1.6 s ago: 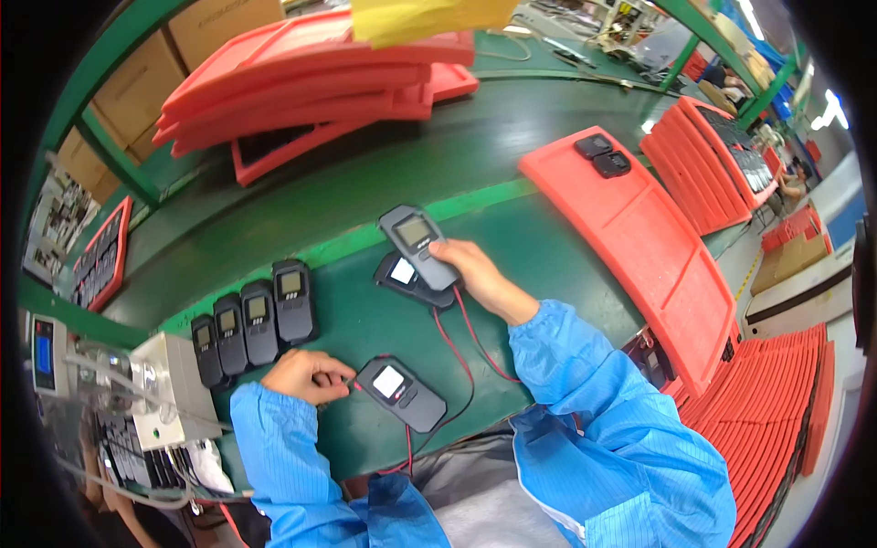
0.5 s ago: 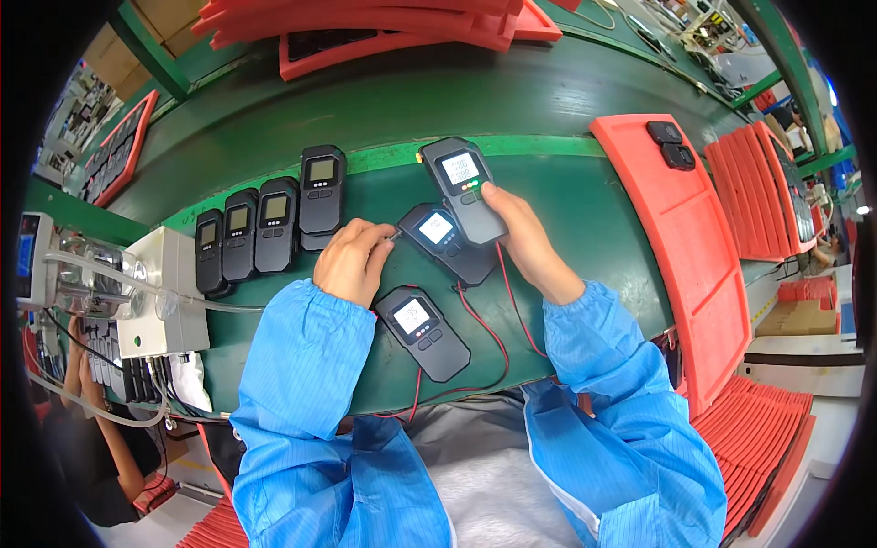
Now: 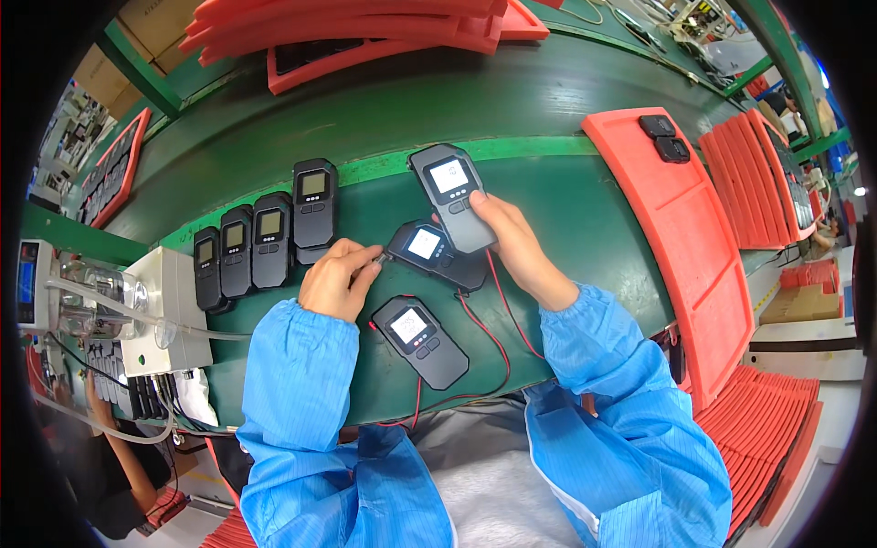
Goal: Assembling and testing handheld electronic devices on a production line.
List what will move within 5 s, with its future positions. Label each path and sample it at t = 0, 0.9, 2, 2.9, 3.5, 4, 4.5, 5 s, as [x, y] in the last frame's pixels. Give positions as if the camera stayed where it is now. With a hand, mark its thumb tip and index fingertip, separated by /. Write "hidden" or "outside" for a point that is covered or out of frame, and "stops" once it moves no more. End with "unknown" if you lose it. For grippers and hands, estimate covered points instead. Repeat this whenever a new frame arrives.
black handheld meter with screen: [454, 197] [512, 227] [536, 220] [536, 220] [536, 220] [536, 220] [532, 215] [529, 212]
black handheld meter with screen: [419, 341] [422, 340] [405, 333] [403, 325] [397, 337] [374, 365] [386, 375] [386, 375]
left hand: [371, 267]/[375, 248] [406, 331]/[412, 288] [386, 300]/[389, 277] [379, 285]/[385, 261] [375, 280]/[382, 269] [390, 312]/[396, 305] [412, 319]/[400, 310] [410, 308]/[400, 300]
right hand: [476, 192]/[443, 203] [526, 226]/[523, 228] [404, 349]/[428, 347] [404, 335]/[408, 353] [401, 355]/[409, 370] [454, 385]/[422, 370] [519, 248]/[536, 179] [515, 241]/[538, 169]

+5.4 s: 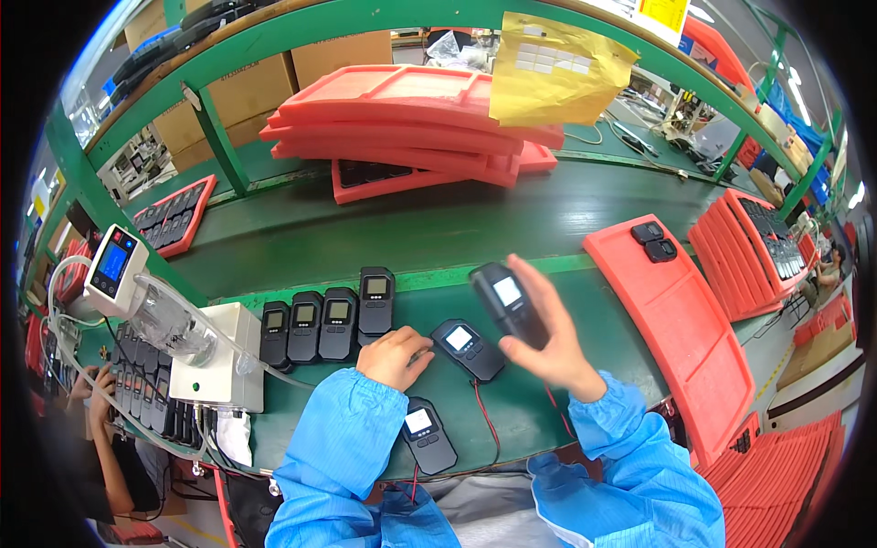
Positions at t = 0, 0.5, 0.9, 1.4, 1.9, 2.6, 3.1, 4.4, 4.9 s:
black handheld meter with screen: [510, 306] [434, 384] [436, 381] [436, 376] [452, 359] [451, 370] stops
black handheld meter with screen: [469, 349] [469, 349] [469, 349] [469, 349] [469, 349] [469, 349] [484, 323] [617, 241] [664, 247]
clear tube with yellow nozzle: [418, 353] hidden hidden hidden [409, 360] [405, 364] [403, 365] stops
left hand: [430, 356]/[427, 345] [422, 363]/[428, 338] [417, 359]/[427, 338] [414, 367]/[425, 341] [406, 371]/[410, 355] [403, 377]/[412, 346] [402, 375]/[411, 351] [397, 375]/[406, 349] [394, 377]/[402, 352]
right hand: [506, 342]/[520, 263] [442, 421]/[430, 354] [441, 414]/[434, 346] [444, 408]/[437, 341] [460, 389]/[445, 325] [448, 401]/[437, 336] [483, 353]/[492, 300] [602, 253]/[627, 230] [652, 243]/[666, 246]

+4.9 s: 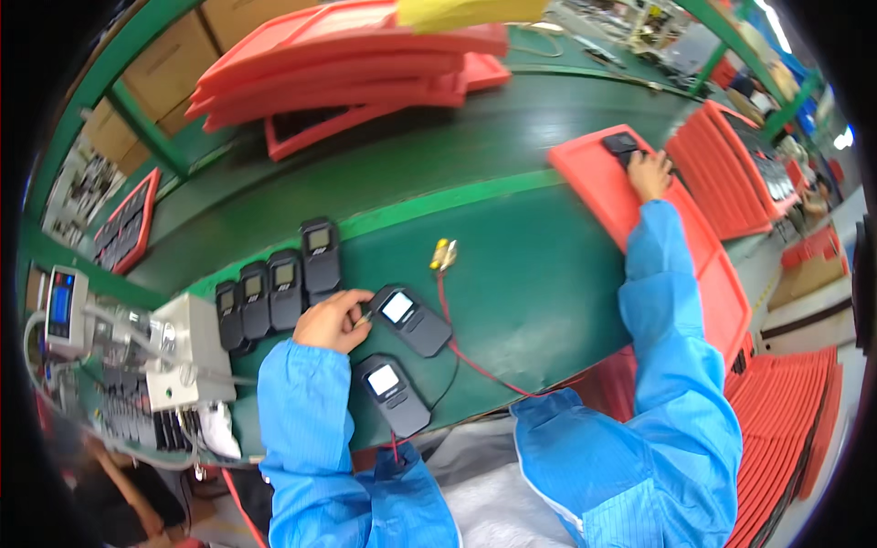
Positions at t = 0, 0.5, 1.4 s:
black handheld meter with screen: [648, 160] [662, 172] [667, 184]
black handheld meter with screen: [321, 255] [321, 255] [376, 231]
yellow battery pack with red wire: [444, 255] [444, 255] [419, 253]
left hand: [363, 330]/[367, 301] [374, 318]/[375, 292] [374, 258]/[366, 228]
right hand: [634, 155]/[649, 159] [650, 166]/[663, 159] [437, 262]/[429, 238]

